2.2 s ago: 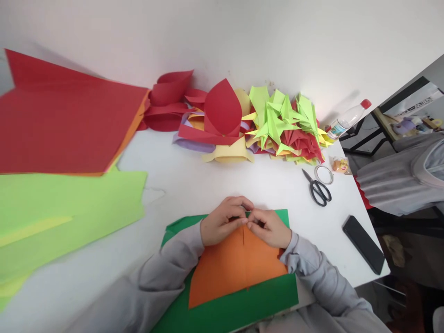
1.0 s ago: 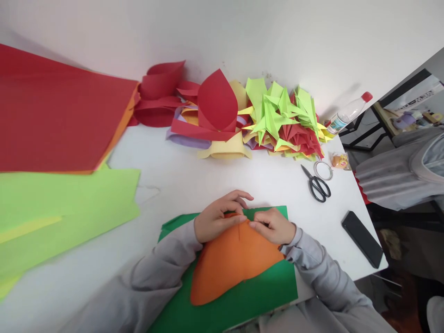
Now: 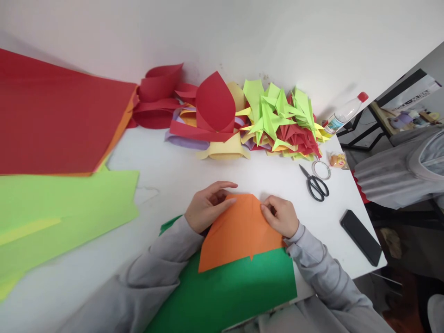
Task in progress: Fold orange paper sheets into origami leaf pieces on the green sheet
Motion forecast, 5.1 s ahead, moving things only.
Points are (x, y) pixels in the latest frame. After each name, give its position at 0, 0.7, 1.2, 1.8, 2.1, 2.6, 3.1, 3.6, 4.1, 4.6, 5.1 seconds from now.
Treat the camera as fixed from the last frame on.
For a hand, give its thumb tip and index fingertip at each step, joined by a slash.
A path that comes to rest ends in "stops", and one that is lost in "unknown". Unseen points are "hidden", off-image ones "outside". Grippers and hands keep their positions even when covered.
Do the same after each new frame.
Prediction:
folded orange paper sheet: (244, 231) (242, 236) (249, 239) (250, 239) (251, 239) (250, 239) (251, 240) (253, 241) (254, 238) (251, 237) (250, 235)
left hand: (238, 198)/(237, 189) (236, 207)/(231, 187) (238, 224)/(256, 210) (238, 230)/(256, 220) (236, 231)/(255, 221) (235, 229)/(254, 221) (238, 231)/(255, 221) (245, 237)/(255, 220) (243, 241)/(251, 223) (232, 248)/(240, 224) (238, 240)/(221, 244)
right hand: (262, 207)/(263, 212) (251, 217)/(241, 208) (253, 219)/(250, 208) (260, 212)/(254, 208) (259, 211)/(255, 208) (257, 213)/(254, 208) (257, 214)/(254, 211) (256, 213)/(249, 207) stops

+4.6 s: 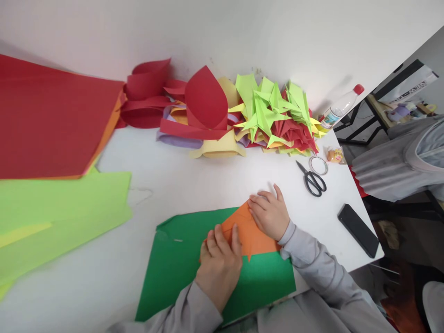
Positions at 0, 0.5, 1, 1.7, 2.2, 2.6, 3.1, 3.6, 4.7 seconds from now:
folded orange paper sheet: (248, 234) (247, 232) (247, 234) (246, 233) (244, 234) (246, 235) (249, 233) (249, 233) (263, 222)
left hand: (230, 245)/(237, 222) (236, 238)/(219, 242) (246, 209)/(241, 208) (254, 206)/(245, 206) (251, 201)/(242, 207) (252, 201)/(237, 207) (253, 200)/(235, 208) (253, 202)/(233, 208) (251, 200)/(231, 208)
right hand: (251, 209)/(247, 205) (251, 209)/(246, 204) (254, 209)/(246, 203) (252, 195)/(257, 202) (247, 198)/(254, 205) (249, 197)/(255, 204) (251, 194)/(256, 201) (252, 194)/(257, 201) (269, 182)/(274, 187)

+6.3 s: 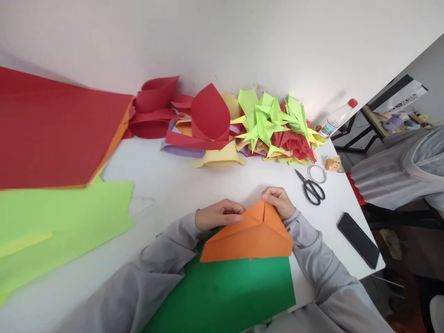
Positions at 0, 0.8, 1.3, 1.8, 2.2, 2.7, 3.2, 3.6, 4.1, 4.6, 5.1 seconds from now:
folded orange paper sheet: (254, 235) (249, 227) (248, 228) (250, 230) (254, 225) (259, 217) (261, 209) (260, 212) (244, 232) (240, 236) (239, 240)
left hand: (242, 220)/(233, 227) (248, 212)/(246, 220) (249, 219)/(246, 221) (251, 220)/(243, 222) (251, 218)/(240, 217) (246, 213)/(235, 214) (238, 203)/(223, 204) (234, 205)/(211, 206) (244, 215)/(234, 212) (245, 212)/(228, 217) (246, 214)/(227, 218)
right hand: (263, 195)/(267, 201) (252, 216)/(251, 214) (250, 217)/(249, 214) (251, 221)/(247, 214) (256, 218)/(252, 209) (262, 211)/(258, 200) (267, 201)/(264, 192) (268, 203)/(263, 193) (248, 226)/(245, 216) (247, 205)/(244, 216) (244, 208)/(244, 217)

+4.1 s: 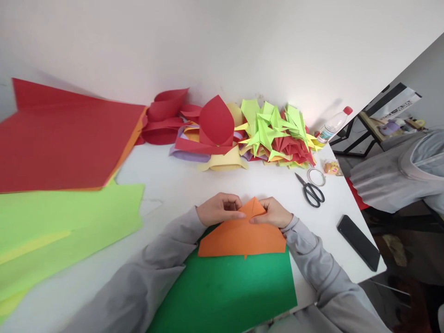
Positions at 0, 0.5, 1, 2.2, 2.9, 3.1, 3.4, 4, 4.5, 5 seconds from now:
folded orange paper sheet: (246, 232) (242, 236) (241, 240) (240, 241) (240, 242) (239, 242) (240, 242) (243, 233) (245, 231) (249, 226)
left hand: (246, 216)/(237, 214) (247, 213)/(231, 218) (248, 215)/(231, 219) stops
right hand: (250, 226)/(247, 217) (249, 206)/(246, 217) (246, 209)/(246, 218) (249, 204)/(248, 209) (248, 204)/(249, 210) (247, 205)/(249, 210) (244, 208)/(248, 213) (244, 214)/(248, 215) (245, 218)/(244, 213) (253, 215)/(251, 209)

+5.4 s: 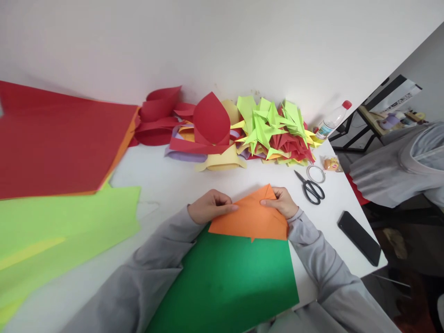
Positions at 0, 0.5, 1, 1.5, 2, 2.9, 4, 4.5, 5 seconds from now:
folded orange paper sheet: (255, 216) (255, 216) (251, 228) (247, 232) (259, 221) (245, 241) (243, 236) (243, 237) (238, 233)
left hand: (240, 210)/(220, 215) (241, 207)/(213, 208) (247, 210)/(236, 216) (247, 211)/(229, 216) (240, 208)/(220, 216) (248, 213)/(237, 219) (248, 212)/(231, 216) (249, 207)/(236, 215) (245, 201)/(238, 210)
right hand: (261, 205)/(258, 198) (262, 204)/(259, 197) (253, 219)/(252, 211) (251, 204)/(252, 210) (266, 193)/(264, 196) (246, 207)/(249, 212) (248, 202)/(253, 209) (243, 217)/(254, 218) (243, 219)/(252, 221)

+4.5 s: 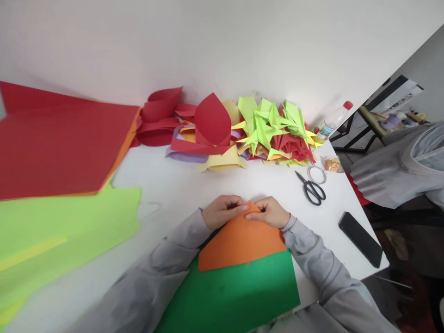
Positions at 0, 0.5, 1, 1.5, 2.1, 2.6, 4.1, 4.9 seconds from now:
folded orange paper sheet: (244, 238) (239, 234) (239, 231) (232, 220) (237, 229) (233, 224) (240, 214) (241, 219)
left hand: (250, 208)/(237, 216) (246, 202)/(239, 211) (248, 214)/(243, 214) (240, 203)/(239, 200) (246, 215)/(244, 210) (242, 211)/(238, 204) (239, 202)/(242, 194) (239, 205)/(241, 189)
right hand: (243, 218)/(255, 218) (244, 219)/(253, 222) (243, 224)/(253, 219) (258, 209)/(259, 219) (244, 216)/(253, 217) (249, 218)/(259, 219) (270, 195)/(272, 193) (261, 213)/(261, 210)

